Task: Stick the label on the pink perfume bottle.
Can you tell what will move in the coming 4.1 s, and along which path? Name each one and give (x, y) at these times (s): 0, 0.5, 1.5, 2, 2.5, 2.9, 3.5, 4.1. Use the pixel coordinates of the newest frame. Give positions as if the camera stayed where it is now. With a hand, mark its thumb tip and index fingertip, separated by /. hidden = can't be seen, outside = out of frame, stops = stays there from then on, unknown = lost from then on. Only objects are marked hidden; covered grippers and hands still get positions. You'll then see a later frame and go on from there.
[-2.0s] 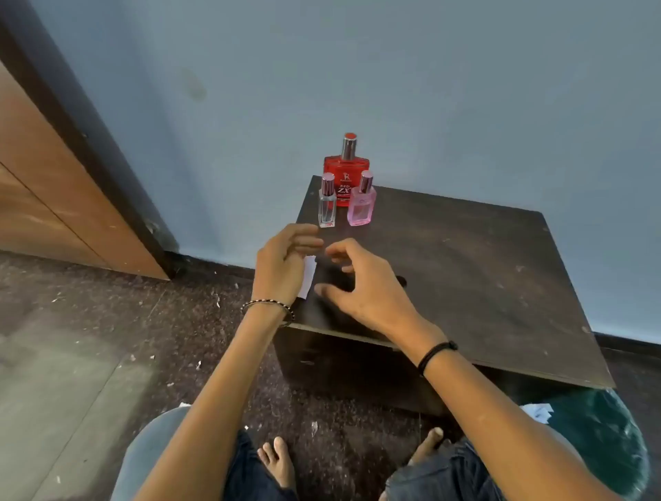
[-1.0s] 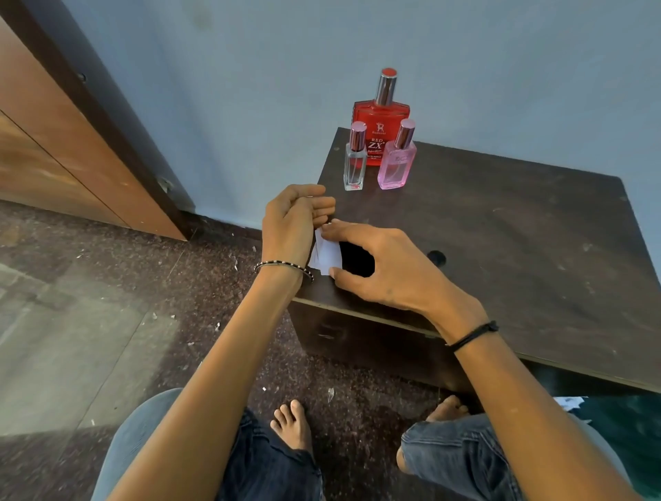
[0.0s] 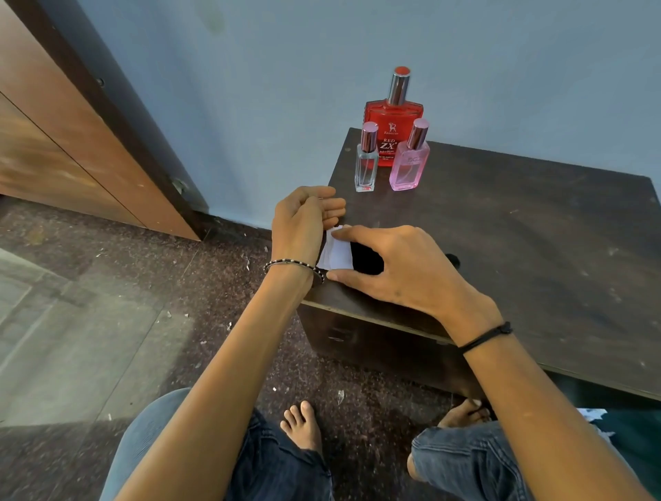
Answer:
pink perfume bottle: (409, 166) (409, 166) (409, 166) (411, 164) (476, 220) (490, 223) (494, 222) (506, 224)
pink metallic bottle cap: (417, 133) (417, 133) (417, 133) (418, 137) (476, 178) (492, 187) (454, 168) (437, 175)
wide white paper label: (340, 250) (345, 245) (394, 209) (392, 218) (433, 216) (443, 205) (459, 185) (444, 188)
left hand: (310, 212)/(333, 197) (312, 208)/(332, 194) (378, 192)/(382, 186) (373, 201)/(386, 191) (415, 200)/(433, 189) (491, 164)/(492, 184) (450, 146)/(460, 157) (435, 152)/(436, 163)
right hand: (329, 274)/(331, 230) (354, 233)/(343, 216) (416, 170)/(454, 151) (392, 171)/(418, 155) (440, 217)/(454, 201) (457, 220)/(461, 205) (456, 211)/(460, 212) (513, 187)/(484, 156)

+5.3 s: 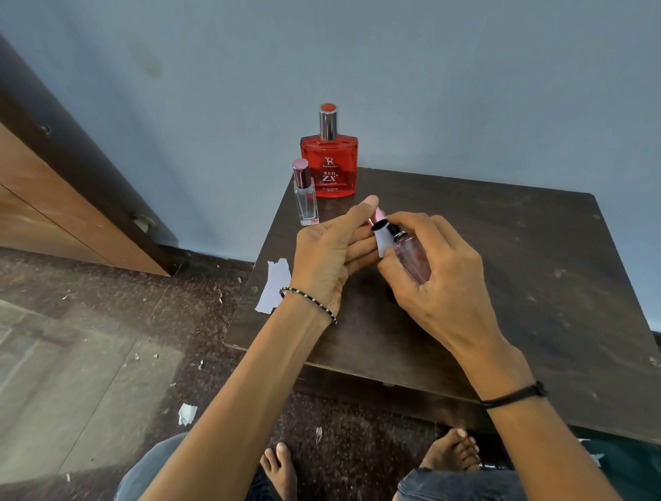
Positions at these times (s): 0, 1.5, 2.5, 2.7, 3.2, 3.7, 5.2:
pink perfume bottle: (412, 259) (414, 255) (402, 247) (407, 249) (459, 227) (464, 175) (426, 186)
pink metallic bottle cap: (377, 218) (369, 209) (383, 211) (389, 210) (446, 178) (466, 128) (436, 155)
wide white paper label: (383, 241) (378, 227) (392, 210) (398, 209) (397, 226) (420, 211) (419, 222)
left hand: (376, 204)/(384, 214) (361, 200)/(367, 206) (374, 201)/(387, 214) (381, 199)/(391, 210) (382, 218)/(387, 209) (410, 206)/(402, 198) (395, 210)/(399, 204)
right hand: (380, 252)/(394, 219) (390, 247)/(404, 224) (403, 233)/(411, 218) (407, 233)/(412, 218) (466, 214)/(469, 199) (462, 165)/(474, 147) (424, 198)/(440, 166)

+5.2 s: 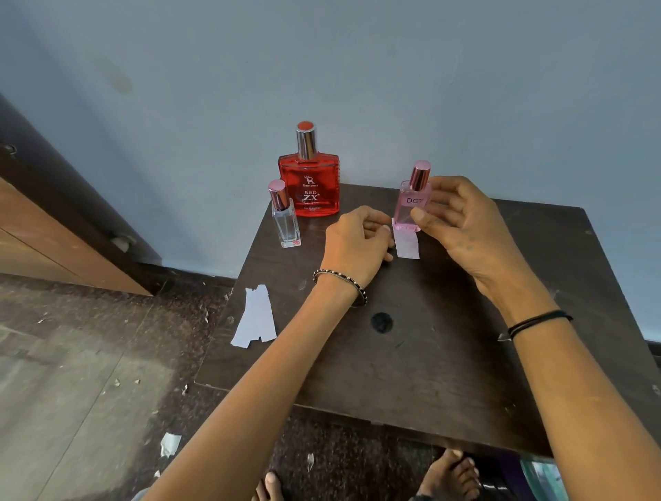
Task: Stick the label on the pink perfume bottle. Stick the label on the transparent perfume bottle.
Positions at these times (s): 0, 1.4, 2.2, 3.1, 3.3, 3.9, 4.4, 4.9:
transparent perfume bottle: (286, 225) (286, 225) (286, 225) (286, 225) (286, 225) (307, 233) (364, 267) (394, 266)
pink metallic bottle cap: (279, 194) (279, 194) (279, 194) (279, 194) (279, 194) (306, 202) (349, 224) (363, 216)
narrow white paper label: hidden hidden (263, 316) (279, 284) (282, 278) (281, 276) (346, 272) (356, 254)
left hand: (380, 229)/(384, 223) (233, 263)/(254, 257) (239, 275)/(252, 287) (272, 253)/(276, 258) (266, 251)/(263, 249) (267, 252)/(280, 248) (337, 236)/(352, 225) (369, 202)/(377, 220)
right hand: (410, 217)/(426, 184) (234, 356)/(243, 286) (248, 342)/(252, 290) (277, 275)/(285, 263) (284, 246)/(306, 233) (284, 230)/(305, 225) (352, 263)/(347, 264) (371, 255)/(369, 253)

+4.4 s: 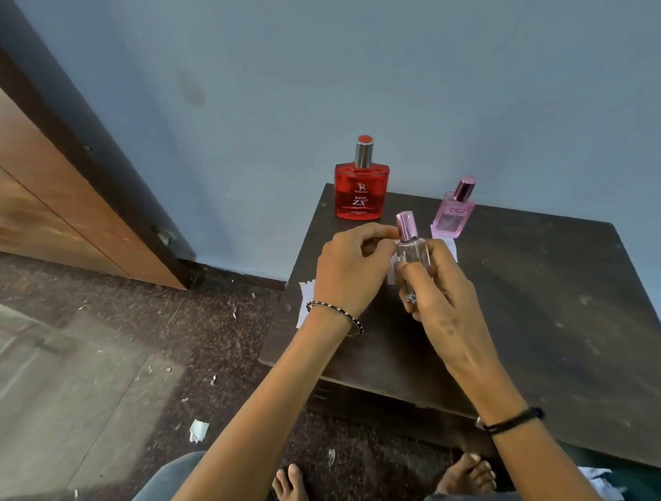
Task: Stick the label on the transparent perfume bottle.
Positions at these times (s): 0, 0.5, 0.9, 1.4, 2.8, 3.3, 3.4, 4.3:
transparent perfume bottle: (413, 264) (444, 264) (464, 272) (472, 266) (436, 279) (453, 276) (464, 272) (450, 261)
narrow white paper label: (393, 270) (404, 253) (413, 239) (414, 238) (420, 256) (419, 249) (420, 247) hidden
left hand: (387, 237)/(400, 228) (420, 207)/(425, 223) (403, 200)/(413, 215) (402, 201)/(410, 215) (419, 218)/(421, 235) (412, 217)/(413, 230) (411, 215)/(414, 228) (402, 208)/(414, 219)
right hand: (405, 260)/(399, 261) (426, 252)/(421, 252) (449, 244)/(432, 231) (469, 229)/(443, 218) (411, 277)/(421, 243) (421, 270)/(452, 233) (428, 266)/(467, 241) (443, 260)/(450, 234)

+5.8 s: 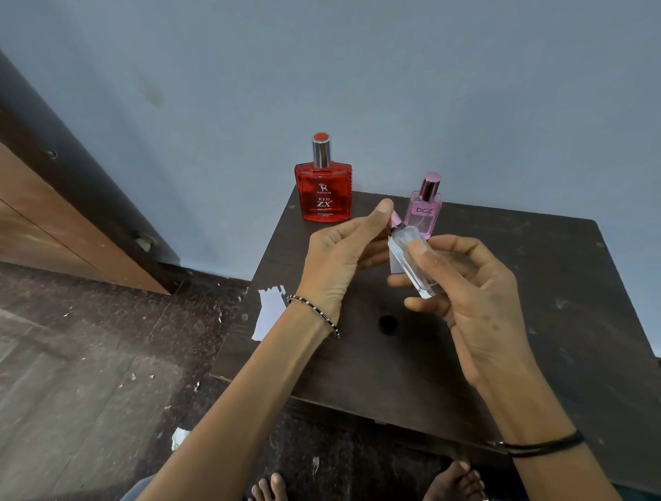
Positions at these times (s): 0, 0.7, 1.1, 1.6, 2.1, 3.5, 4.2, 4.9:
transparent perfume bottle: (415, 261) (451, 267) (501, 264) (520, 254) (538, 247) (474, 218) stops
pink metallic bottle cap: (396, 220) (436, 218) (495, 215) (529, 205) (553, 199) (490, 187) stops
narrow white paper label: (395, 262) (420, 255) (430, 260) (466, 280) (473, 259) (474, 249) (472, 257) (470, 256)
left hand: (387, 210)/(399, 224) (411, 208)/(425, 215) (425, 240)/(434, 230) (458, 267)/(460, 260) (465, 248)/(472, 239) (454, 232)/(462, 238) (477, 261)/(474, 251) (467, 260)/(468, 260)
right hand: (423, 254)/(423, 235) (460, 258)/(452, 240) (508, 260)/(505, 240) (519, 251)/(531, 229) (536, 244)/(550, 226) (471, 224)/(492, 196) (474, 237)/(490, 203) (476, 238)/(492, 205)

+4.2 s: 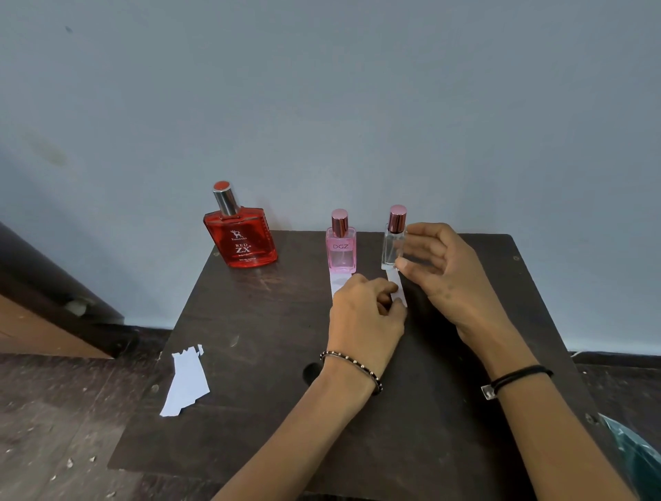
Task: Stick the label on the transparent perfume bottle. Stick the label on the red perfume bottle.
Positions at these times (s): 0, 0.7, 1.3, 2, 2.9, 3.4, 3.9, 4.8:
white paper label strip: hidden hidden hidden hidden (181, 382) (183, 367) (188, 377) (188, 377)
left hand: (400, 291)/(399, 280) (392, 290)/(395, 290) (380, 296)/(389, 291) (259, 345)/(276, 336) (146, 341)/(173, 329) (159, 352)/(178, 357) (162, 349)/(177, 355) (167, 349)/(179, 353)
right hand: (397, 265)/(407, 230) (399, 266)/(408, 233) (414, 280)/(424, 251) (279, 361)/(282, 346) (196, 400)/(178, 350) (208, 369)/(195, 342) (219, 372)/(195, 339) (180, 416)/(187, 334)

